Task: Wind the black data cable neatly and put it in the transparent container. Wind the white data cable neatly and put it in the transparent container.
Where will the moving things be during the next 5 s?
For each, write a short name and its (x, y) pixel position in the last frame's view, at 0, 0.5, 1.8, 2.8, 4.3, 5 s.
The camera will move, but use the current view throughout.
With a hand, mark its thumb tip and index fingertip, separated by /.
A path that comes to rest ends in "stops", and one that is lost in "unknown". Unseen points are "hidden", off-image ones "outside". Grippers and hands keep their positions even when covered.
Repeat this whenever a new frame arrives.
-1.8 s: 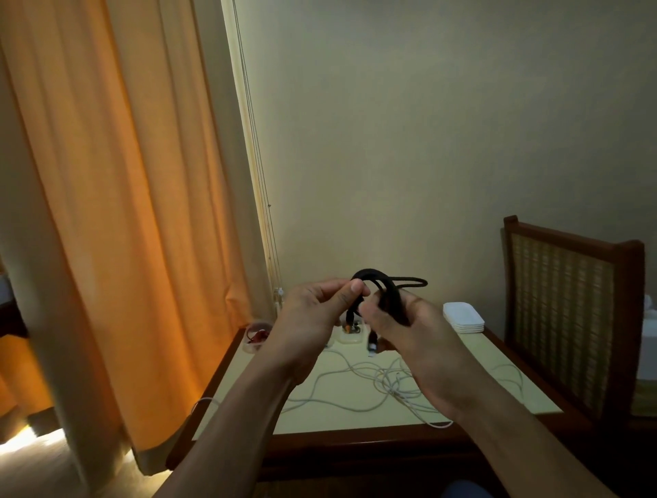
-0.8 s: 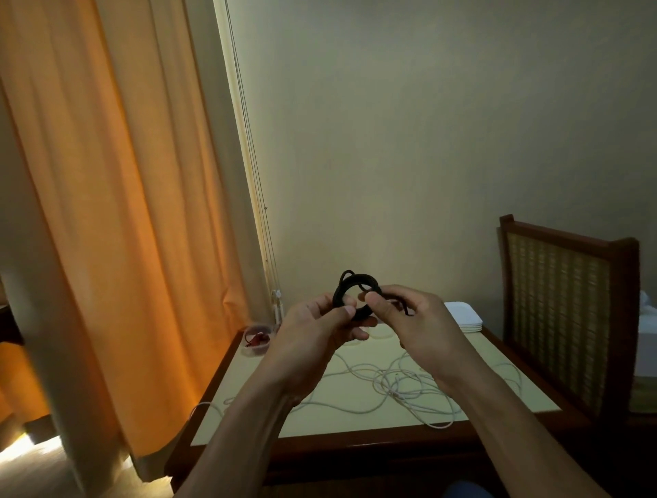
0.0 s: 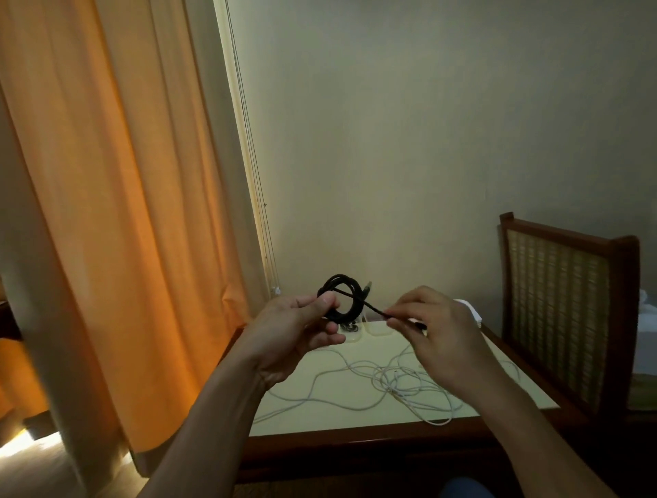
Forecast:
black data cable: (342, 299) (356, 306) (366, 311) (346, 316) (346, 321) (346, 321)
white data cable: (344, 367) (344, 367) (344, 367) (344, 367) (338, 334) (333, 266)
left hand: (334, 299)/(345, 310) (349, 307)/(359, 322) (351, 306)/(358, 309) (337, 320)/(340, 318) (333, 356)/(337, 352) (328, 299)/(333, 299)
right hand: (389, 322)/(381, 313) (393, 293)/(378, 291) (370, 310)/(357, 318) (358, 319)/(355, 318) (355, 323)/(353, 321) (346, 300)/(344, 305)

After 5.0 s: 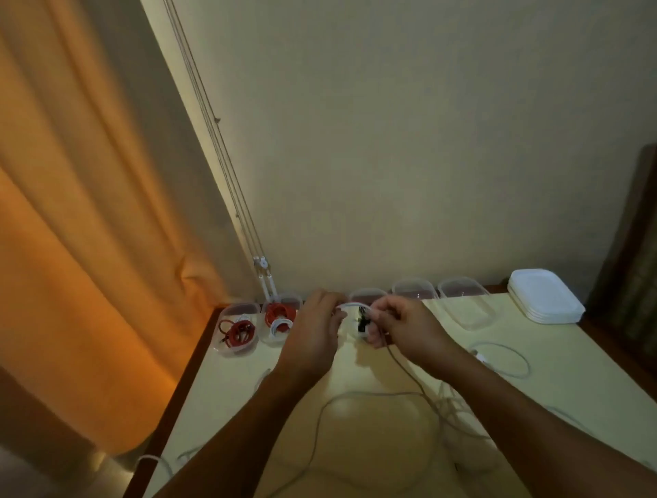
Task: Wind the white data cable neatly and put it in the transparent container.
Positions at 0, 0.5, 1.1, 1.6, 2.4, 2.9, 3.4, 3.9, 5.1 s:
white data cable: (355, 305) outside outside outside outside outside outside outside hidden
left hand: (341, 309)/(350, 307) (274, 174)/(297, 185) (347, 189)/(364, 207) (289, 184)/(302, 206) outside outside outside (319, 50)/(329, 63) outside
right hand: (374, 312)/(371, 321) (403, 11)/(395, 11) outside outside outside (431, 71)/(411, 92) (342, 235)/(345, 228) (465, 28)/outside (609, 300)/(587, 290)

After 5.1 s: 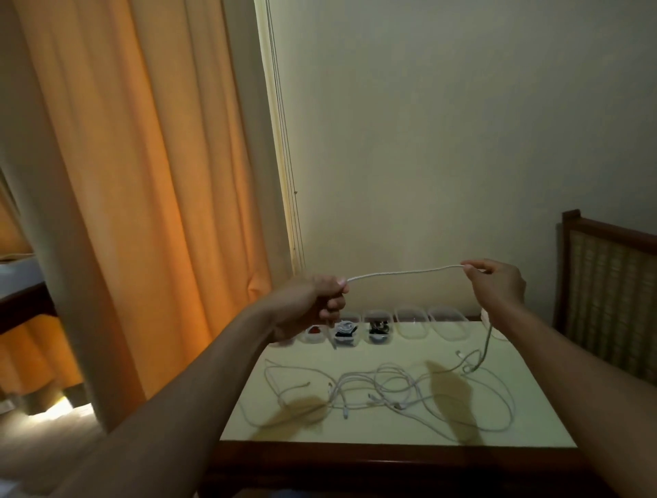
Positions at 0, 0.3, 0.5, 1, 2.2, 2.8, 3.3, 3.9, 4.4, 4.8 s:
white data cable: (406, 272) (379, 269) (376, 276) (390, 260) (388, 320) (447, 309) (390, 343) (427, 383) (443, 409) (386, 358)
left hand: (344, 285)/(348, 293) (313, 214)/(329, 218) (313, 189)/(327, 180) (309, 196)/(322, 190) (336, 231)/(342, 225) (426, 354)/(451, 395) (383, 327)/(400, 301) (412, 367)/(436, 375) (431, 414)/(478, 415) (383, 364)/(396, 327)
right hand: (467, 265)/(463, 264) (438, 305)/(435, 305) (428, 332)/(424, 339) (460, 325)/(444, 323) (468, 370)/(454, 359) (483, 233)/(483, 221) (416, 397)/(410, 402) (492, 369)/(493, 358) (447, 340)/(443, 340) (426, 413)/(412, 396)

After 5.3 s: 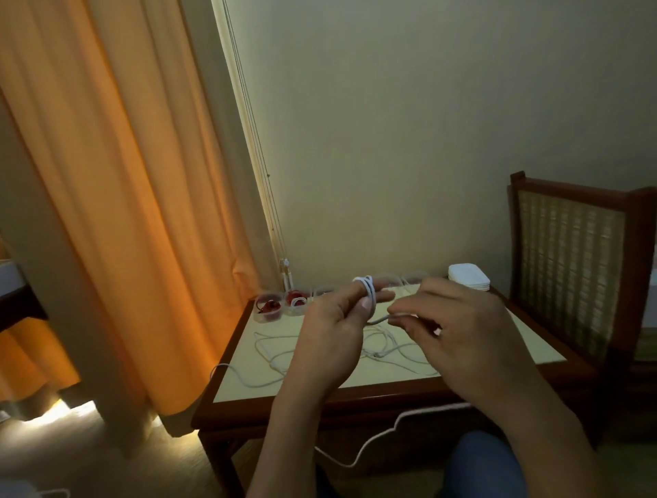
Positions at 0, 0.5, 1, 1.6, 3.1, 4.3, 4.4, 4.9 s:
white data cable: (368, 296) (390, 340) (350, 300) (335, 278) (354, 285) (385, 300) (374, 290) (352, 266)
left hand: (364, 297)/(392, 281) (371, 339)/(404, 339) (342, 310)/(371, 277) (329, 292)/(342, 251) (357, 328)/(367, 263) (372, 327)/(407, 319) (364, 323)/(390, 305) (348, 299)/(369, 248)
right hand: (397, 320)/(391, 311) (397, 284)/(394, 269) (385, 323)/(372, 316) (392, 337)/(384, 335) (388, 329)/(378, 316) (403, 254)/(390, 245) (393, 266)/(378, 261) (411, 331)/(402, 328)

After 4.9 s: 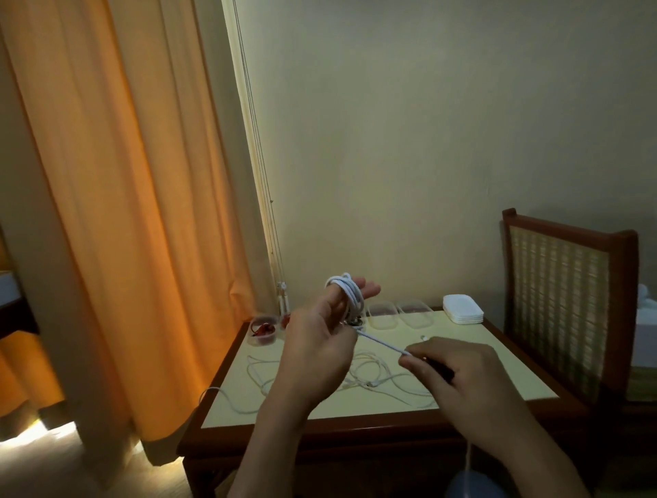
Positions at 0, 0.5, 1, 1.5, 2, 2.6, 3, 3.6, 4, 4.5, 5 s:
white data cable: (348, 296) (384, 345) (356, 317) (348, 302) (377, 333) (372, 327) (379, 337) (353, 306) (367, 300) (378, 313) (376, 312)
left hand: (344, 328)/(365, 280) (375, 364)/(401, 355) (350, 341)/(369, 330) (351, 330)/(371, 295) (383, 340)/(385, 346) (371, 333)/(384, 340) (368, 326)/(384, 319) (340, 293)/(353, 301) (354, 284)/(366, 293) (364, 299)/(378, 308) (361, 297)/(371, 295)
right hand: (402, 361)/(393, 357) (414, 318)/(408, 301) (381, 316)/(375, 311) (392, 365)/(385, 353) (397, 291)/(382, 285) (388, 336)/(374, 326) (396, 333)/(385, 323) (411, 347)/(396, 344) (430, 301)/(425, 301) (419, 283)/(414, 280) (387, 303)/(370, 298)

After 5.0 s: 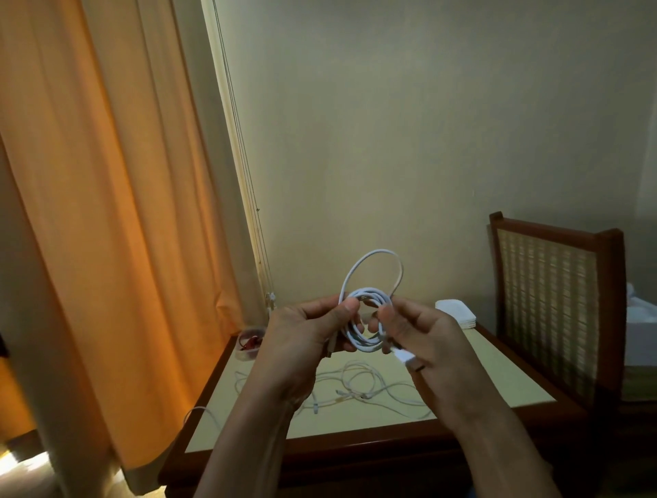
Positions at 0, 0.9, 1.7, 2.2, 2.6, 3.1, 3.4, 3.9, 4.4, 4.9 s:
white data cable: (368, 318) (344, 312) (379, 330) (376, 322) (380, 333) (354, 312) (338, 301) (340, 301) (367, 327) (352, 334)
left hand: (352, 303)/(362, 301) (324, 302)/(341, 308) (362, 323)/(376, 321) (359, 317)/(373, 315) (365, 332)/(370, 314) (348, 302)/(356, 298) (325, 292)/(337, 289) (327, 295)/(328, 286) (355, 314)/(363, 309) (338, 325)/(348, 334)
right hand: (379, 308)/(361, 304) (452, 320)/(448, 310) (429, 319)/(415, 311) (382, 337)/(364, 326) (388, 333)/(379, 335) (399, 320)/(381, 313) (424, 304)/(413, 287) (383, 347)/(378, 339) (403, 318)/(400, 313) (437, 299)/(431, 292)

